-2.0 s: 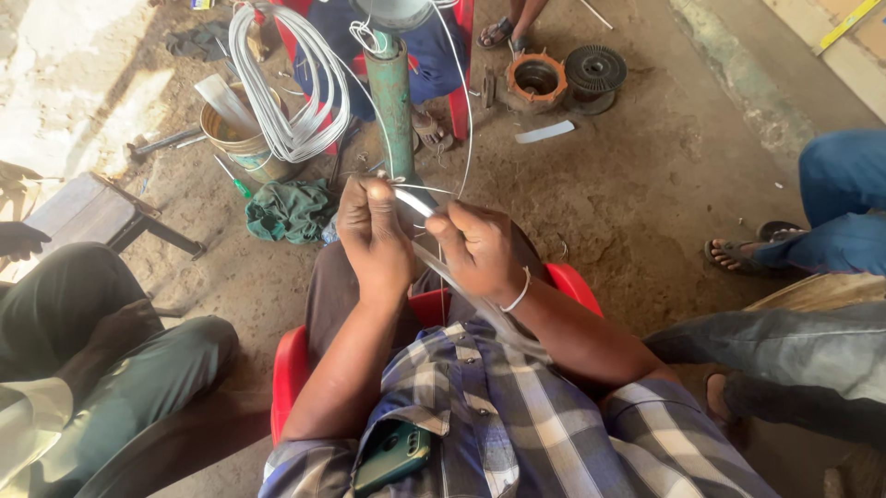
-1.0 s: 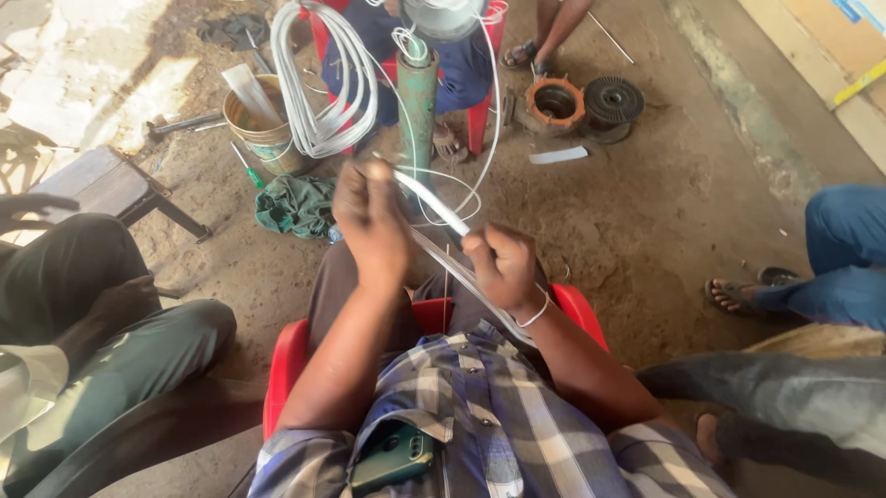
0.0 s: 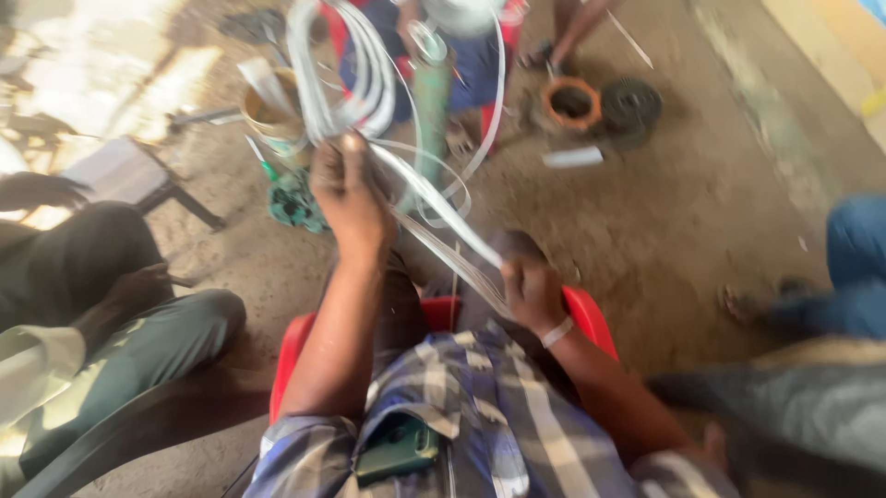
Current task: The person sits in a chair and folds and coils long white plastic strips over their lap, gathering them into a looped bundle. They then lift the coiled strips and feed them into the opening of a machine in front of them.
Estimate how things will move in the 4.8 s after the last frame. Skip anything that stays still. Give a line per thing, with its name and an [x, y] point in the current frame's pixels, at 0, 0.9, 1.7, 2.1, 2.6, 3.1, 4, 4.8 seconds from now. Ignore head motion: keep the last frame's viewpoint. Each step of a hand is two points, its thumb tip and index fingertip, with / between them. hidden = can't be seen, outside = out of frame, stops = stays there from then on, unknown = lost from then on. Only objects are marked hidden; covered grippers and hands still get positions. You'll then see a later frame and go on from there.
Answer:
looped bundle of white plastic strips: [443, 228] [486, 261] [496, 259] [519, 220] [520, 252] [530, 248] [515, 227] [530, 217]
left hand: [351, 141]/[363, 155] [515, 182]/[518, 175] [522, 208]/[520, 198] [481, 216]/[499, 234] [539, 232]/[534, 212] [531, 234]/[530, 208] [559, 203]/[565, 195] [551, 206]/[548, 215]
right hand: [503, 258]/[507, 270] [529, 196]/[519, 183] [565, 181]/[552, 203] [626, 171]/[603, 203] [574, 196]/[568, 212] [576, 204]/[569, 215] [597, 173]/[572, 208] [610, 165]/[589, 189]

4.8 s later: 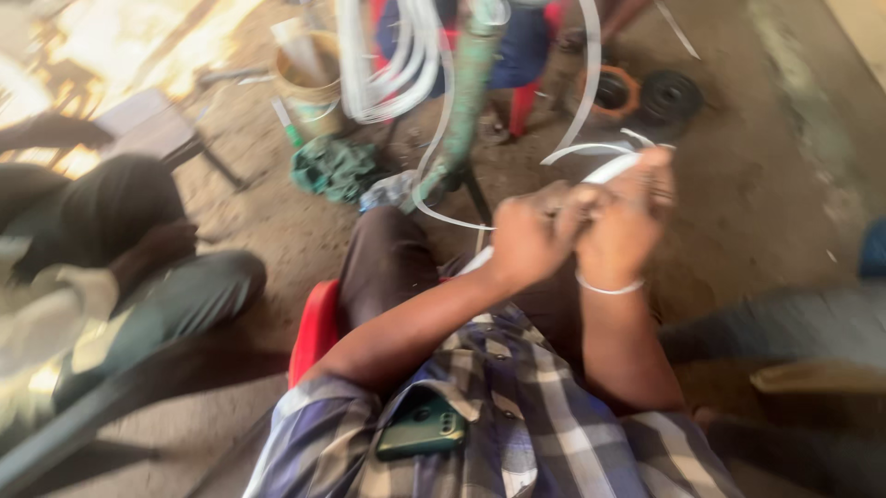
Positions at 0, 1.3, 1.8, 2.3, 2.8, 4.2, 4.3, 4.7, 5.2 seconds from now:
looped bundle of white plastic strips: [568, 208] [566, 196] [554, 205] [554, 207] [509, 209] [545, 222] [531, 245] [545, 237] [539, 235]
left hand: [593, 197]/[587, 207] [505, 231]/[490, 246] [451, 257]/[458, 258] [491, 287]/[475, 242] [561, 233]/[543, 231] [539, 236]/[523, 204] [571, 211]/[552, 206] [576, 193]/[555, 228] [573, 191]/[582, 216]
right hand: [658, 160]/[632, 184] [674, 114]/[645, 142] [708, 119]/[673, 144] [722, 150]/[682, 179] [652, 160]/[622, 188] [607, 194]/[587, 205] [590, 203]/[569, 204] [585, 197]/[570, 171] [605, 188]/[595, 201]

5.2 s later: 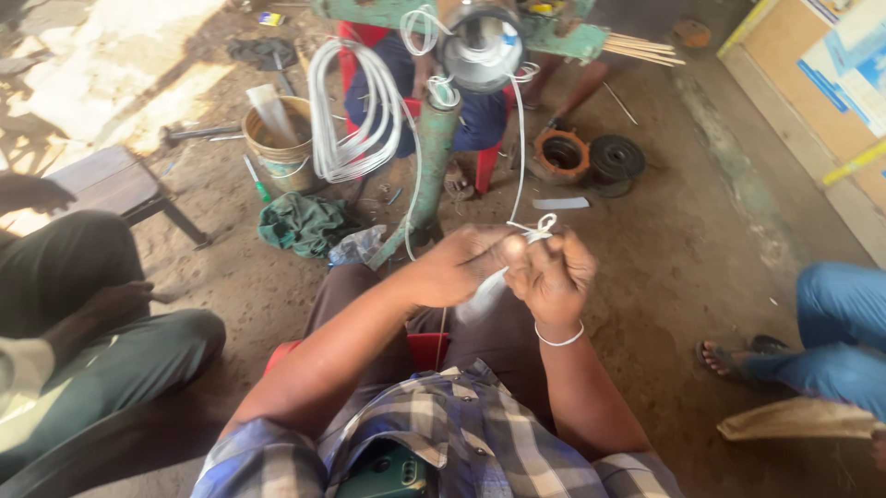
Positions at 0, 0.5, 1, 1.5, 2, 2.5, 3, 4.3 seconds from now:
looped bundle of white plastic strips: [493, 285] [484, 287] [484, 275] [495, 288] [482, 293] [477, 307] [492, 299] [499, 269]
left hand: [517, 246]/[529, 267] [507, 242]/[512, 268] [495, 231]/[505, 266] [500, 238]/[520, 261] [510, 243]/[516, 253] [490, 257]/[499, 279] [496, 250]/[505, 264] [507, 243]/[514, 240]
right hand: [549, 242]/[542, 253] [545, 237]/[530, 249] [547, 241]/[525, 244] [557, 248]/[536, 254] [537, 252]/[521, 243] [525, 271]/[508, 257] [525, 257]/[500, 265] [540, 243]/[545, 224]

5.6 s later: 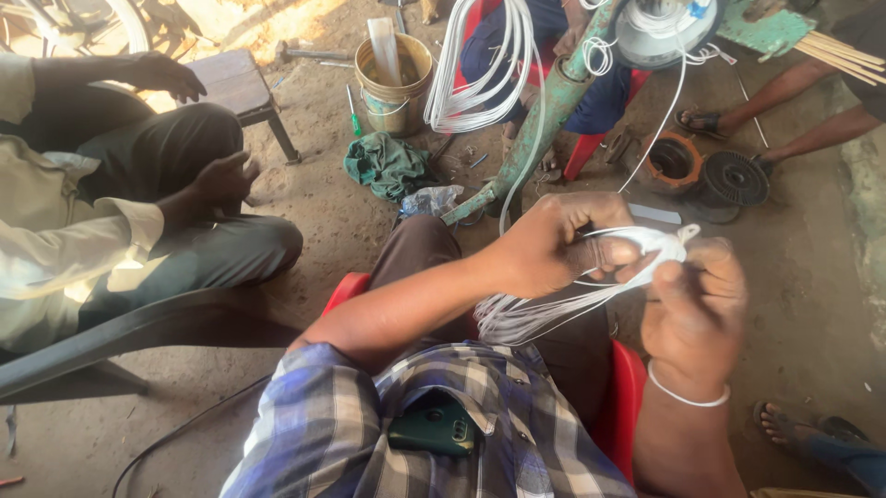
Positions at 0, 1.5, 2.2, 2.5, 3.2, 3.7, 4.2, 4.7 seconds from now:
looped bundle of white plastic strips: [574, 295] [573, 308] [593, 224] [582, 200] [595, 271] [574, 303] [570, 298] [579, 289]
left hand: [634, 255]/[627, 257] [626, 263]/[638, 278] [575, 168]/[596, 187] [546, 114]/[570, 133] [626, 237]/[633, 240] [611, 245]/[605, 269] [608, 234]/[612, 250] [611, 221]/[613, 239]
right hand: [667, 271]/[662, 258] [644, 273]/[611, 272] [602, 245]/[583, 266] [596, 242]/[581, 260] [664, 249]/[661, 228] [631, 262]/[630, 270] [630, 249]/[619, 251] [624, 248]/[605, 234]

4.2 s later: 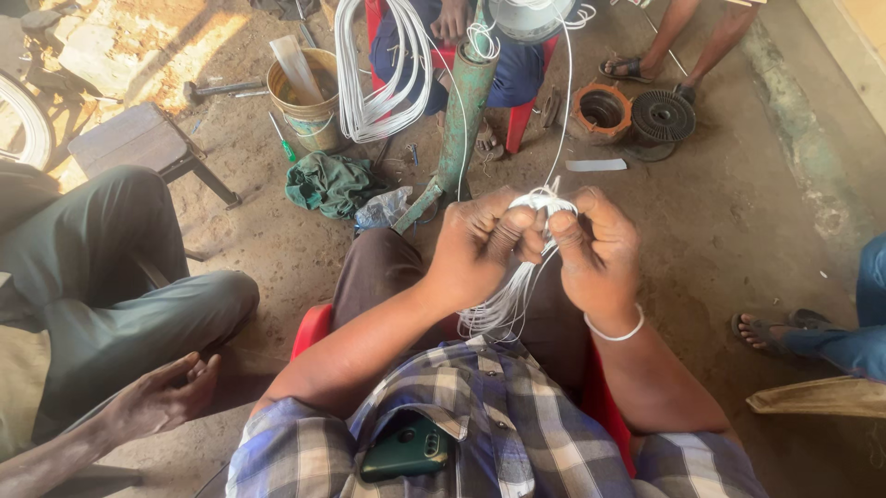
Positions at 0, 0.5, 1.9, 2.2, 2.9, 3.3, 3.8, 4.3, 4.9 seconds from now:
looped bundle of white plastic strips: [515, 281] [521, 270] [514, 211] [517, 250] [523, 233] [515, 250] [530, 228] [550, 210] [527, 220]
left hand: [533, 210]/[543, 224] [529, 197]/[539, 213] [551, 179]/[531, 185] [554, 196]/[555, 182] [544, 185]/[545, 182] [558, 199]/[549, 187] [549, 151]/[544, 142] [547, 20]/[537, 4] [500, 94]/[498, 21]
right hand: [559, 218]/[551, 221] [553, 218]/[535, 208] [577, 167]/[555, 189] [596, 163]/[577, 185] [571, 178]/[567, 190] [560, 172]/[546, 179] [597, 154]/[619, 118] [552, 126]/[571, 64] [533, 116]/[548, 57]

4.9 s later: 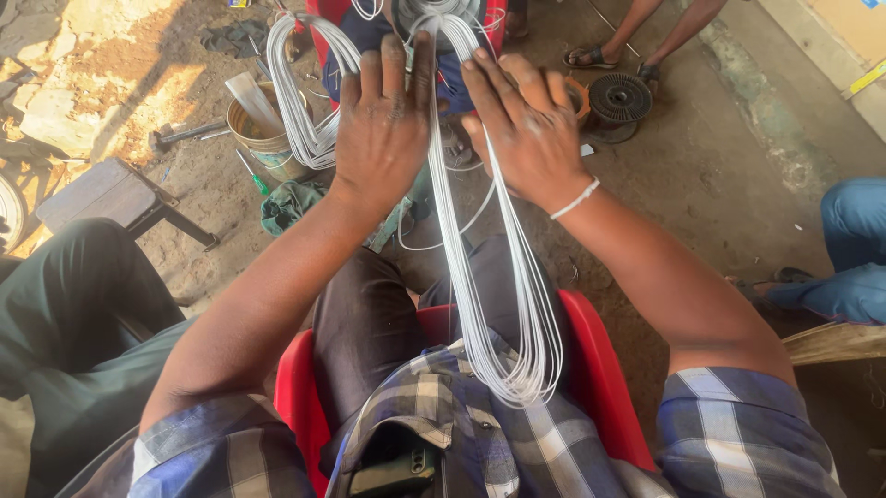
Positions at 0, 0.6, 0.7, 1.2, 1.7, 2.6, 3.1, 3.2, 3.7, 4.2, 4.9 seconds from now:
looped bundle of white plastic strips: [482, 221] [453, 186] [445, 188] [502, 228] [495, 234] [455, 262] [449, 280] [459, 289] [524, 245] [550, 238] [474, 231]
left hand: [435, 104]/[417, 36] [416, 59]/[421, 7] [419, 69]/[419, 14] [435, 83]/[434, 63] [459, 133]/[438, 72] [424, 168]/[415, 96] [387, 143]/[418, 86] [369, 163]/[389, 116] [455, 122]/[461, 86] [459, 134]/[470, 107] [430, 107]/[428, 90]
right hand: [471, 121]/[473, 62] [449, 46]/outside [448, 50]/outside [493, 87]/[500, 69] [507, 69]/[511, 55] [482, 93]/[480, 72] [475, 102]/[459, 66] [481, 104]/[469, 77] [526, 86]/[521, 59] [547, 96]/[543, 64] [503, 89]/[500, 61]

